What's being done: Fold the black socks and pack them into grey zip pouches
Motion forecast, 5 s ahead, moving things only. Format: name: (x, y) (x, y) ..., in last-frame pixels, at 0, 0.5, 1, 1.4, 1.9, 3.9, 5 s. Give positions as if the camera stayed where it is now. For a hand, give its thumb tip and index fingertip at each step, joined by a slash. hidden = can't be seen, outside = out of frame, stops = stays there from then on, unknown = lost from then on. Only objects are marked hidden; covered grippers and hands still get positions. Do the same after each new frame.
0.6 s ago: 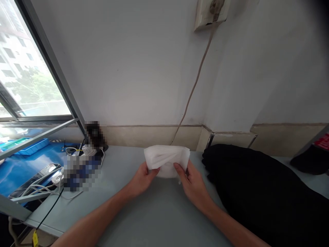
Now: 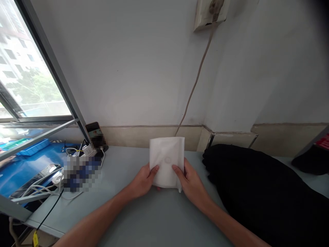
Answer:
stack of frosted zip pouches: (167, 163) (163, 165) (158, 174) (157, 176) (158, 179) (137, 162) (124, 164)
left hand: (159, 165)/(163, 169) (152, 158)/(156, 159) (153, 156)/(153, 156) (148, 154)/(150, 160) (142, 150)/(143, 160) (124, 163)/(126, 159) (137, 153)/(138, 153)
right hand: (174, 165)/(171, 162) (170, 167)/(168, 161) (166, 172)/(162, 165) (165, 174)/(160, 165) (164, 176)/(159, 169) (169, 169)/(169, 171) (168, 171)/(167, 172)

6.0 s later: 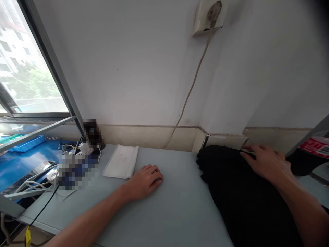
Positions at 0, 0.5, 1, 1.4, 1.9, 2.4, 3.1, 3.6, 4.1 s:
black sock: hidden hidden (247, 186) (247, 188) (247, 181) (184, 194) (168, 178) (169, 178) (171, 189)
left hand: (161, 181)/(163, 182) (160, 180)/(163, 182) (160, 180)/(163, 181) (161, 179)/(164, 179) (167, 182)/(168, 167) (162, 158)/(165, 160) (168, 185)/(168, 172) (165, 197)/(163, 169) (163, 227)/(173, 194)
right hand: (239, 150)/(241, 148) (240, 153)/(244, 151) (239, 152)/(242, 151) (241, 147)/(240, 151) (235, 138)/(231, 145) (190, 148)/(186, 149) (180, 154)/(179, 148) (189, 173)/(187, 162) (200, 204)/(192, 180)

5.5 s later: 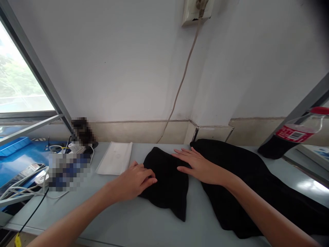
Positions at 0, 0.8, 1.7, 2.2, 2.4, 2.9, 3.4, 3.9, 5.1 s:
black sock: (166, 181) (163, 171) (161, 167) (162, 168) (159, 170) (156, 169) (155, 167) (158, 166) (175, 190)
left hand: (155, 179)/(154, 182) (145, 165)/(149, 163) (151, 166)/(149, 165) (146, 163)/(153, 167) (149, 170)/(154, 173) (147, 176)/(152, 164) (152, 177)/(151, 160) (150, 173)/(149, 160) (149, 162)/(150, 158)
right hand: (177, 168)/(170, 158) (178, 164)/(174, 166) (173, 150)/(173, 155) (171, 153)/(171, 153) (162, 162)/(157, 157) (160, 172)/(155, 158) (160, 171)/(154, 156) (164, 165)/(165, 152) (161, 175)/(159, 174)

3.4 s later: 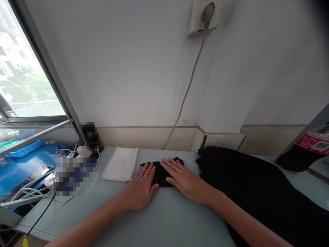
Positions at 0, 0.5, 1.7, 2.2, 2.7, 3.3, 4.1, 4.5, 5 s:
black sock: (162, 174) (165, 173) (184, 201) (181, 195) (178, 192) (176, 196) (178, 197) (182, 207) (174, 196)
frosted ROCKBROS zip pouch: hidden hidden hidden (123, 163) (150, 188) (149, 163) (155, 168) (157, 185) (152, 181)
left hand: (158, 185)/(157, 166) (157, 180)/(156, 166) (155, 169)/(157, 164) (125, 161)/(125, 165) (155, 179)/(156, 181) (156, 172)/(155, 175) (150, 160)/(149, 154) (159, 178)/(157, 177) (155, 174)/(153, 174)
right hand: (167, 179)/(161, 163) (171, 173)/(172, 159) (168, 183)/(167, 182) (170, 170)/(168, 170) (169, 171)/(162, 166) (165, 169)/(163, 170) (166, 163)/(162, 159) (161, 179)/(154, 170) (168, 186)/(160, 180)

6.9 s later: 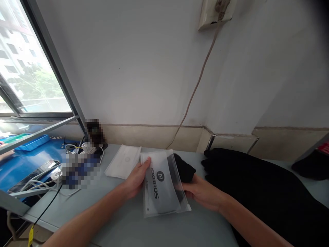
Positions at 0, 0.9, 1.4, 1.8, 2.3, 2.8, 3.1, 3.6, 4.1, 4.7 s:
black sock: (170, 180) (171, 185) (164, 175) (167, 182) (168, 187) (170, 193) (166, 184) (164, 190) (161, 188) (168, 186)
frosted ROCKBROS zip pouch: (163, 183) (168, 185) (161, 176) (165, 183) (167, 187) (170, 193) (163, 185) (166, 190) (161, 187) (171, 184)
left hand: (151, 156)/(157, 168) (157, 162)/(157, 173) (149, 157)/(152, 164) (155, 161)/(157, 171) (165, 171)/(163, 171) (169, 180)/(168, 179) (163, 170)/(162, 169) (166, 174)/(164, 169) (156, 162)/(156, 163) (160, 166)/(164, 169)
right hand: (171, 186)/(166, 172) (168, 173)/(166, 170) (172, 164)/(173, 160) (170, 170)/(165, 166) (169, 170)/(167, 172) (166, 179)/(163, 178) (171, 173)/(164, 170) (170, 172)/(171, 166) (169, 179)/(160, 162) (171, 172)/(166, 158)

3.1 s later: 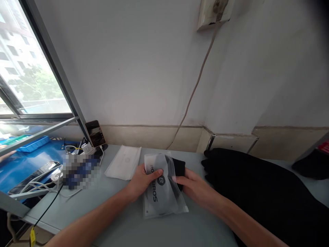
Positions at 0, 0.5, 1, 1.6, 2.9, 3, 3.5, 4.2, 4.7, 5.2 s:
black sock: (166, 184) (164, 191) (161, 188) (169, 186) (164, 196) (164, 196) (169, 191) (163, 171) (172, 201) (169, 182)
frosted ROCKBROS zip pouch: (163, 185) (166, 190) (161, 188) (171, 184) (167, 195) (167, 194) (171, 189) (163, 169) (172, 197) (169, 180)
left hand: (164, 170)/(162, 169) (166, 174)/(164, 170) (156, 162)/(157, 163) (160, 167)/(164, 169) (158, 164)/(163, 175) (158, 165)/(163, 175) (159, 165)/(162, 169) (150, 158)/(150, 155) (158, 184)/(142, 183) (155, 164)/(154, 158)
right hand: (171, 173)/(164, 171) (170, 172)/(171, 166) (169, 179)/(160, 163) (171, 172)/(166, 158) (180, 168)/(157, 168) (180, 168)/(157, 169) (175, 172)/(159, 166) (177, 168)/(174, 165) (180, 183)/(183, 184) (181, 163)/(179, 166)

